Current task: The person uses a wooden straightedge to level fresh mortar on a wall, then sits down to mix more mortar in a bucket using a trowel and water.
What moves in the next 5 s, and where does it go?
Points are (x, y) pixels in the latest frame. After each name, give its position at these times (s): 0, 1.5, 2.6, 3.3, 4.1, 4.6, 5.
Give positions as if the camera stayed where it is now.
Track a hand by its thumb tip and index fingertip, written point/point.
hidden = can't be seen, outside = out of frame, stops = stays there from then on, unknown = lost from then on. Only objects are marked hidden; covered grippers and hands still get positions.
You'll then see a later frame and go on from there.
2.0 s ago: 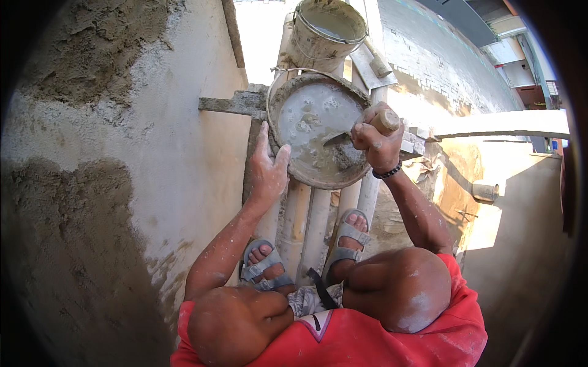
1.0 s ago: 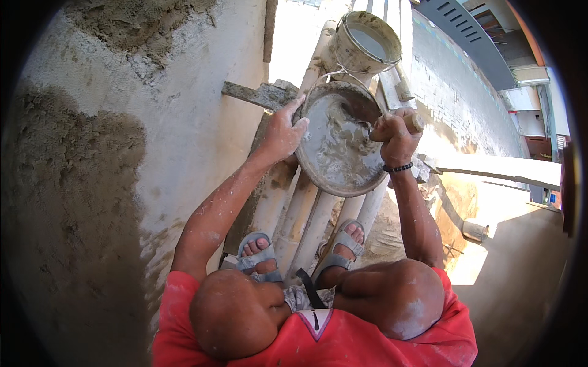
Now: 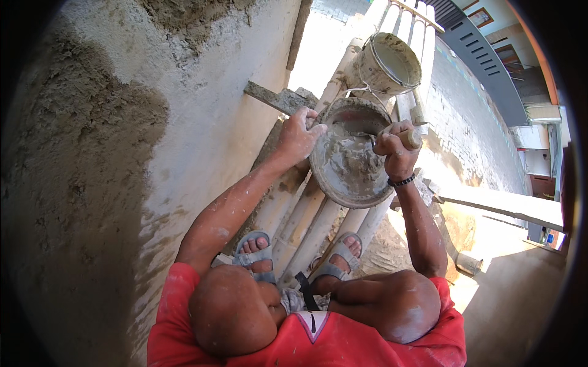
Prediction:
wooden-handled trowel: (381, 139) (366, 114) (372, 160) (361, 121) (384, 152) (384, 111) (370, 113)
left hand: (321, 128)/(312, 113) (319, 142)/(318, 139) (320, 177)/(319, 176) (313, 143)/(313, 145) (323, 179)/(320, 172) (313, 148)/(313, 139) (311, 144)/(310, 142)
right hand: (385, 137)/(392, 137) (363, 119)/(371, 116) (379, 159)/(388, 155) (355, 124)/(361, 125) (387, 151)/(394, 149) (381, 113)/(390, 109) (373, 108)/(380, 111)

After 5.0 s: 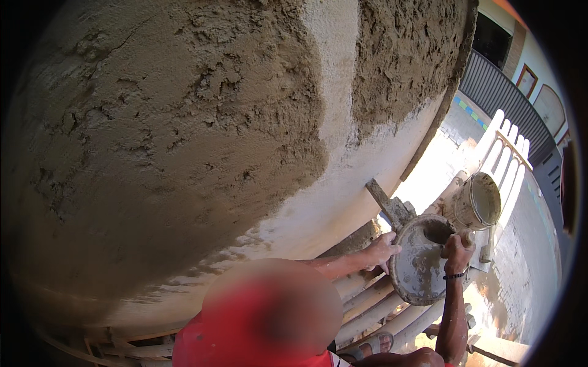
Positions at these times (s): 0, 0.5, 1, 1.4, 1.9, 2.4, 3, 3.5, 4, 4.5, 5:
wooden-handled trowel: (450, 239) (447, 271) (459, 255) (456, 239) (457, 258) (444, 258) (450, 256) (455, 257) (439, 233) (443, 257) (447, 261)
right hand: (454, 235)/(457, 239) (452, 266)/(458, 267) (463, 249)/(468, 249) (451, 231)/(453, 236) (463, 251)/(465, 257) (443, 256)/(448, 258) (453, 241)/(456, 245) (468, 254)/(475, 253) (433, 237)/(438, 237) (445, 257)/(451, 256) (443, 259)/(450, 262)

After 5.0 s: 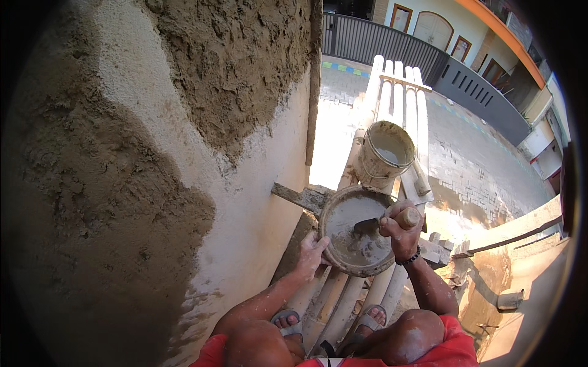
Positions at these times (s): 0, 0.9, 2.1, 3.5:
wooden-handled trowel: (384, 222) (384, 203) (376, 201) (379, 214)
left hand: (328, 239)/(327, 239) (377, 266)/(376, 264) (341, 255)/(343, 250) (342, 252)/(339, 239)
right hand: (379, 223)/(387, 221) (373, 202)/(380, 200) (370, 204)/(374, 205) (371, 213)/(376, 212)

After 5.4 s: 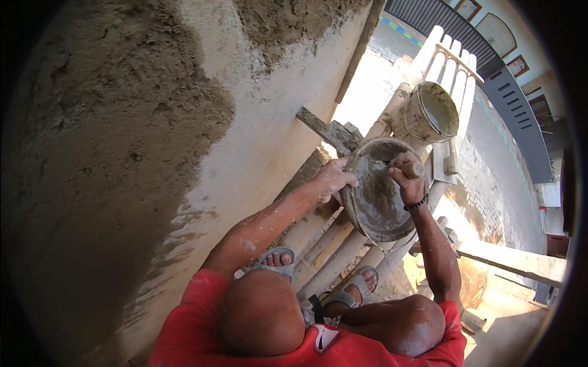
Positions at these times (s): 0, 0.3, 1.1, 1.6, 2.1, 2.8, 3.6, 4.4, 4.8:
wooden-handled trowel: (395, 169) (398, 181) (390, 166) (416, 158) (408, 165) (399, 167) (411, 200) (410, 166) (410, 184)
dark mortar mixing bucket: (384, 189) (382, 193) (377, 176) (373, 170) (377, 162) (379, 188) (385, 191) stops
left hand: (357, 182)/(364, 170) (356, 179)/(363, 169) (349, 176)/(346, 170) (345, 172)/(340, 166) (346, 174)/(341, 169) (348, 178)/(342, 172) (357, 183)/(347, 175) (357, 183)/(345, 180) (360, 183)/(354, 176)
right hand: (392, 172)/(399, 172) (392, 183)/(395, 180) (381, 164)/(382, 157) (420, 158)/(420, 154) (401, 160)/(403, 154) (395, 162)/(399, 166) (421, 187)/(429, 175) (437, 174)/(431, 170) (415, 191)/(418, 190)

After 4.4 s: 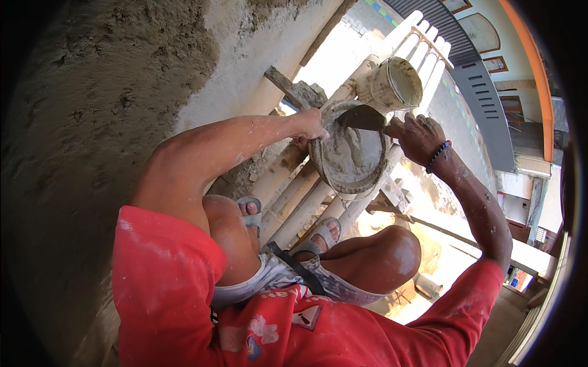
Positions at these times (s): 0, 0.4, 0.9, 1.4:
wooden-handled trowel: (377, 125) (374, 142) (355, 167) (359, 162)
left hand: (326, 138)/(314, 134) (328, 137)/(322, 131) stops
right hand: (402, 134)/(396, 130) (379, 149)/(381, 149) (362, 173)/(364, 177) (372, 174)/(368, 175)

